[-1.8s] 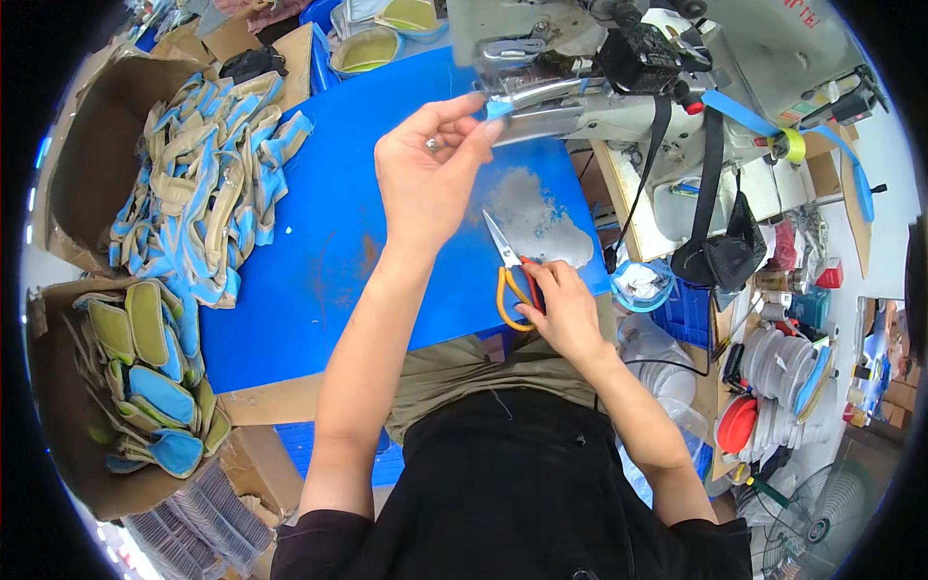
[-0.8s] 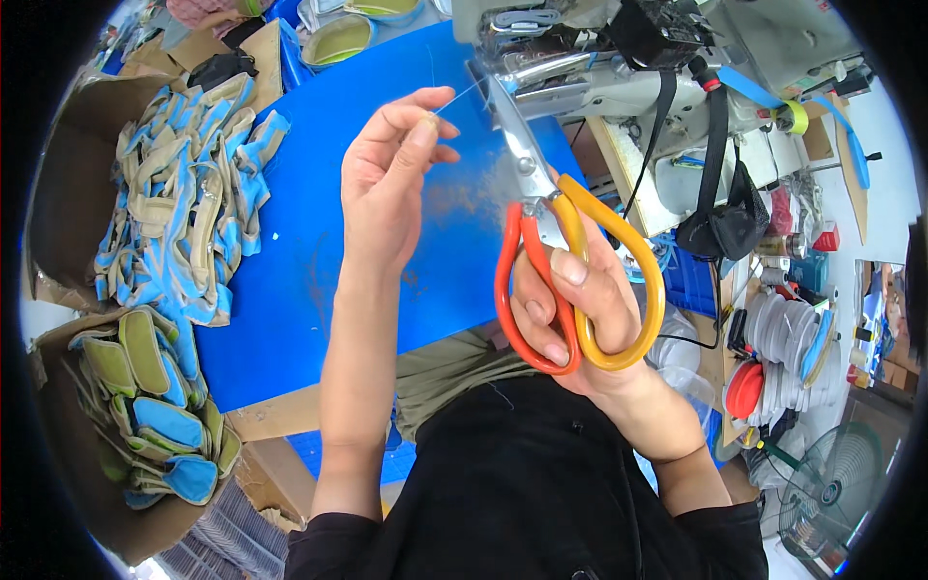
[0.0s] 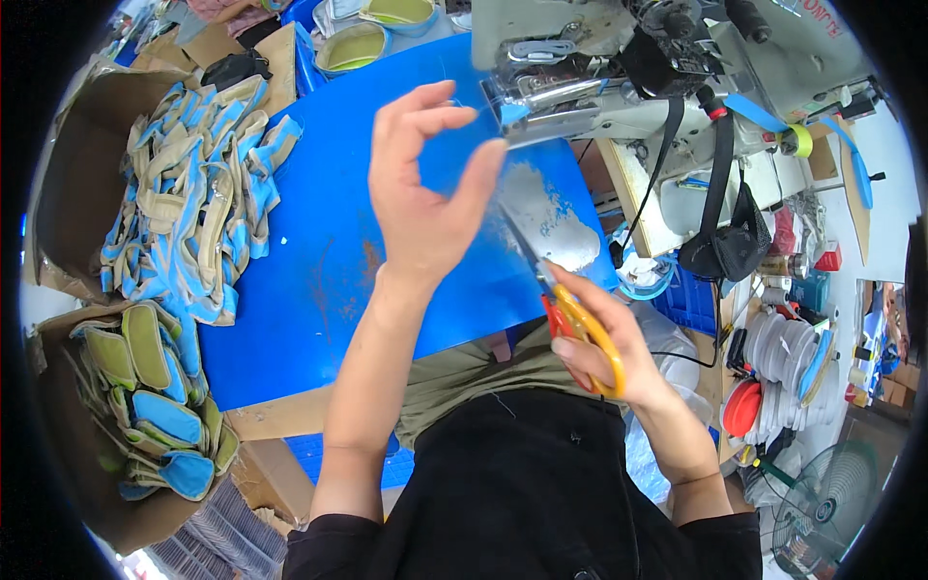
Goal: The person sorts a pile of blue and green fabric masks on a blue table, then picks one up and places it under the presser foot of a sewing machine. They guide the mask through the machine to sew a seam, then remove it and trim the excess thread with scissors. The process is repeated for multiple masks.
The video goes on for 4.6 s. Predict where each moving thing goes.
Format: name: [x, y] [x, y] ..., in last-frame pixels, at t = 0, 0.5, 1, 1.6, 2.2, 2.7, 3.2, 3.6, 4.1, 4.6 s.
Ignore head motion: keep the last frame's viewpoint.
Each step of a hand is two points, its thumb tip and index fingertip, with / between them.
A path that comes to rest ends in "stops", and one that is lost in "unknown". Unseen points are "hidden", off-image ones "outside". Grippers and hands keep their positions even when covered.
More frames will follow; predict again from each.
scissors with red and yellow handles: [563, 307] [618, 239] [549, 254] [559, 303] [537, 222] [518, 230] [554, 208] [544, 213] [528, 231] [528, 231]
bunch of green and blue fabric panels: hidden hidden hidden hidden [135, 451] [138, 458] [140, 448] [126, 439] [213, 354] [299, 312]
left hand: [483, 139]/[466, 117] [506, 124]/[496, 117] [506, 111]/[492, 111] [520, 128]/[500, 116] [196, 423]/[179, 434] [156, 440]/[145, 470] [158, 444]/[156, 456] [154, 440]/[146, 448] [234, 411]/[212, 393] [302, 377]/[288, 348]
right hand: [551, 350]/[546, 270] [639, 289]/[577, 206] [533, 305]/[537, 211] [563, 318]/[571, 229] [560, 249]/[554, 217] [530, 259]/[534, 219] [568, 238]/[572, 212] [559, 242]/[574, 209] [375, 371]/[339, 358] [336, 392]/[305, 386]

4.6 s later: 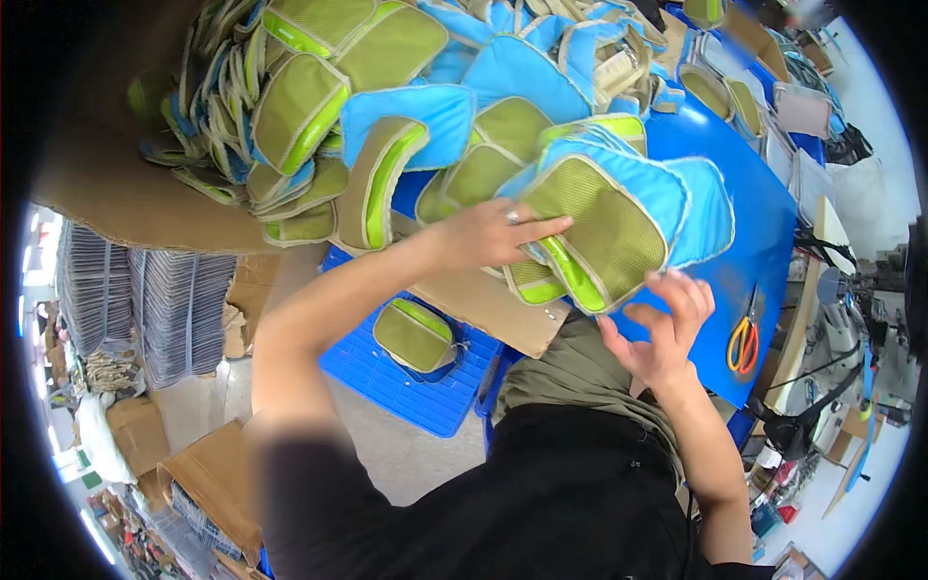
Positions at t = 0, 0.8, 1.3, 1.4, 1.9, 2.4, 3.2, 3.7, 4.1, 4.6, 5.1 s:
bunch of green and blue fabric panels: [602, 217] [607, 208] [627, 203] [617, 203] [611, 263] stops
bunch of green and blue fabric panels: hidden [348, 30] [348, 30] [348, 30] [322, 40] [270, 36] [343, 22] [607, 183] [614, 169] [582, 155] [488, 177]
bunch of green and blue fabric panels: hidden hidden hidden hidden hidden hidden hidden [309, 22] [309, 22] [258, 49] [263, 30]
left hand: [520, 258]/[559, 228] [447, 192]/[430, 147] [607, 214]/[595, 158] [596, 197]/[585, 148] [419, 85]/[361, 27] [312, 79]/[257, 35] [316, 65]/[321, 20] [546, 231]/[611, 191] [572, 242]/[624, 156] [314, 100]/[281, 57] [272, 71]/[255, 47]
right hand: [605, 316]/[627, 291] [616, 269]/[610, 215] [633, 229]/[644, 190] [626, 236]/[638, 192] [684, 228]/[706, 205] [681, 233]/[701, 208] [676, 229]/[696, 205] [682, 231]/[690, 209] [617, 217]/[634, 171] [616, 225]/[633, 180] [617, 228]/[634, 184]

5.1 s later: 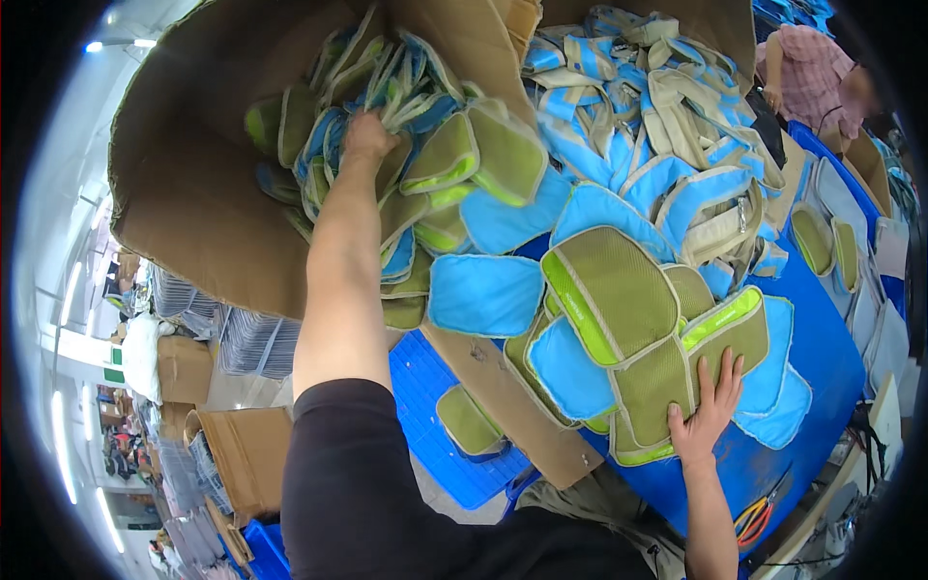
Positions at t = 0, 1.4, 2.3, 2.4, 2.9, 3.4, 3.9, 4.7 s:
green mesh panel with blue backing: hidden hidden hidden hidden hidden hidden [740, 352] [759, 507]
bunch of green and blue fabric panels: [389, 99] [700, 338] [655, 364] [656, 377] [679, 373] [734, 374] stops
left hand: [396, 141]/[381, 110] [613, 385]/[647, 368] [495, 295]/[484, 273] [478, 292]/[472, 272] [454, 420]/[441, 415] [447, 428]/[434, 412] [734, 389]/[767, 357] [764, 497]/[765, 483]
right hand: [673, 401]/[705, 360] [767, 445]/[804, 416] [699, 383]/[740, 330] [718, 385]/[762, 330] [746, 415]/[785, 370] [757, 491]/[783, 475] [753, 438]/[778, 413] unknown

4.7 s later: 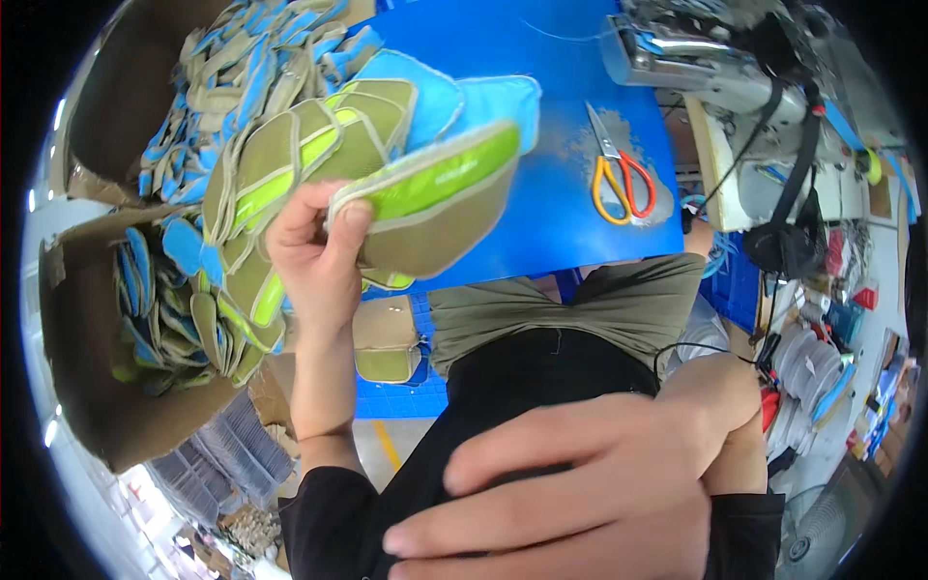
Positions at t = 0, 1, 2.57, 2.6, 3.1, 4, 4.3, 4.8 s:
blue and beige fabric loop: hidden hidden hidden hidden hidden hidden [185, 90] [185, 117]
green mesh panel with blue backing: [428, 200] [431, 221] [262, 171] stops
left hand: [360, 206]/[352, 197] [356, 178]/[354, 182] [194, 142]/[190, 125] [198, 135]/[195, 115] [201, 151]/[187, 119] [198, 95]/[195, 74] [164, 104]/[162, 99] [88, 201]/[98, 147]
right hand: outside [560, 172]/[553, 184] [653, 346]/[656, 344] [653, 347]/[655, 345] [653, 448]/[629, 438] outside [714, 556]/outside unknown

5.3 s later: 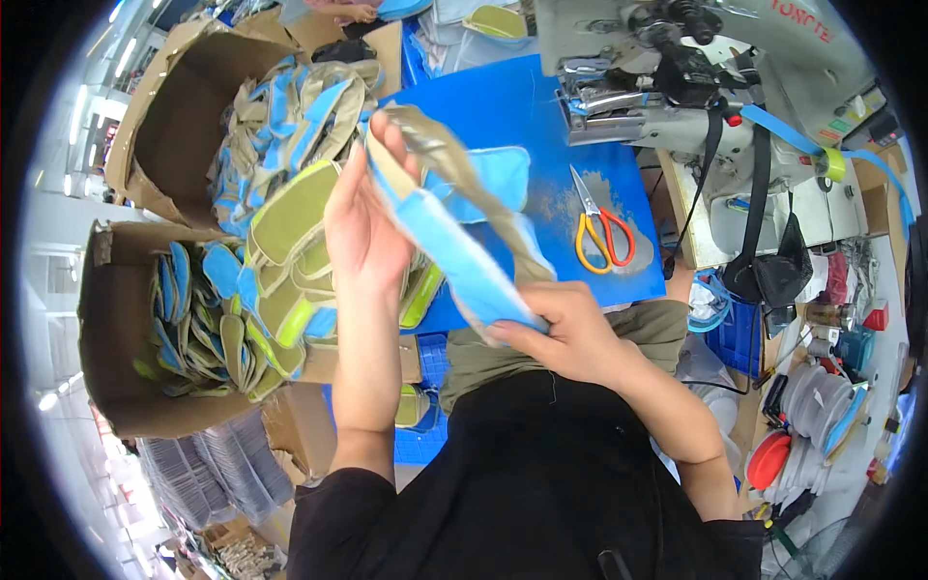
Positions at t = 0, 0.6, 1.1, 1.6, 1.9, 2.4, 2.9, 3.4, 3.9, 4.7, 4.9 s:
blue and beige fabric loop: [461, 225] [507, 239] [527, 264] [522, 258] [520, 256] [521, 286] [528, 303] [531, 306] [529, 304] [525, 326] [507, 315]
left hand: [349, 154]/[370, 118] [418, 161]/[461, 147] [480, 211]/[500, 195] [455, 219]/[476, 192] [451, 225]/[472, 191] [503, 332]/[496, 299] [516, 321]/[518, 300] [522, 309]/[515, 301] [522, 299]/[511, 297] [516, 322]/[510, 296] [427, 252]/[421, 229]
right hand: [498, 345]/[504, 322] [559, 306]/[569, 310] [549, 298]/[557, 251] [545, 294]/[551, 265] [540, 295]/[547, 276] [550, 326]/[551, 309] [552, 319]/[555, 306] [546, 315]/[560, 308] [543, 303]/[556, 295] [546, 332]/[554, 327] [544, 328]/[546, 323]

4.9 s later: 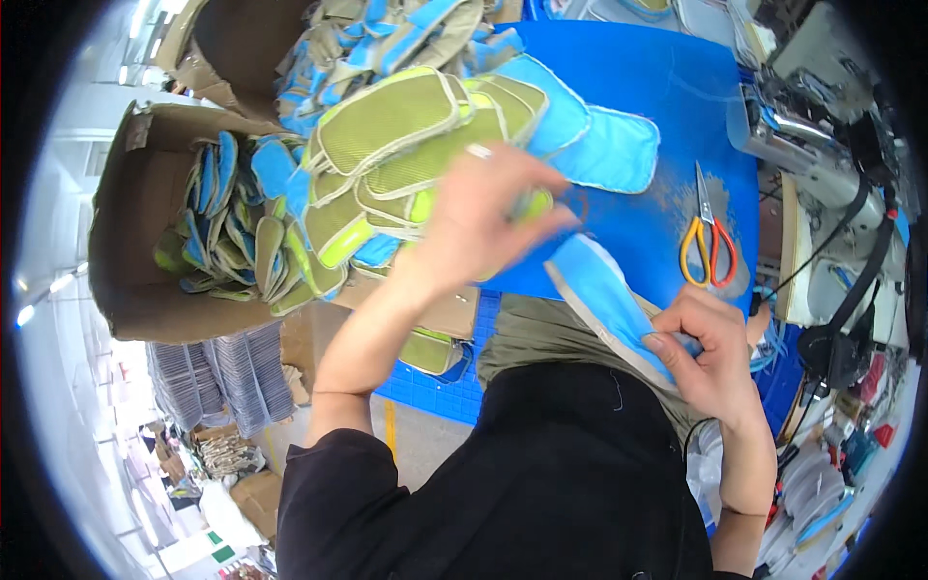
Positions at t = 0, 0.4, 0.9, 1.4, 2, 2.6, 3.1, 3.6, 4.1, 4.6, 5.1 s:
blue and beige fabric loop: [616, 312] [604, 332] [585, 360] [595, 341] [645, 292] [651, 292] [646, 297] [660, 294] [663, 297] [661, 306] [660, 305]
green mesh panel with blue backing: [389, 120] [386, 123] [344, 52] [541, 148] [655, 226] [671, 203] [653, 230] [672, 240] [669, 250] stops
left hand: [542, 208]/[545, 179] [351, 93]/[346, 69] [319, 79]/[332, 17] [485, 156]/[521, 116] [646, 221]/[649, 215] [649, 238]/[651, 238] [631, 263]/[630, 246] [647, 244]/[650, 233] [638, 266]/[650, 248] [647, 281]/[657, 266] [647, 271]/[642, 255]
right hand: [651, 341]/[657, 335] [619, 381]/[615, 373] [600, 405]/[595, 401] [609, 398]/[600, 387] [676, 289]/[681, 277] [689, 280]/[696, 267] [681, 288]/[683, 283] [688, 291]/[691, 283] [697, 295]/[699, 288] [693, 303]/[697, 295] [693, 303]/[698, 295]

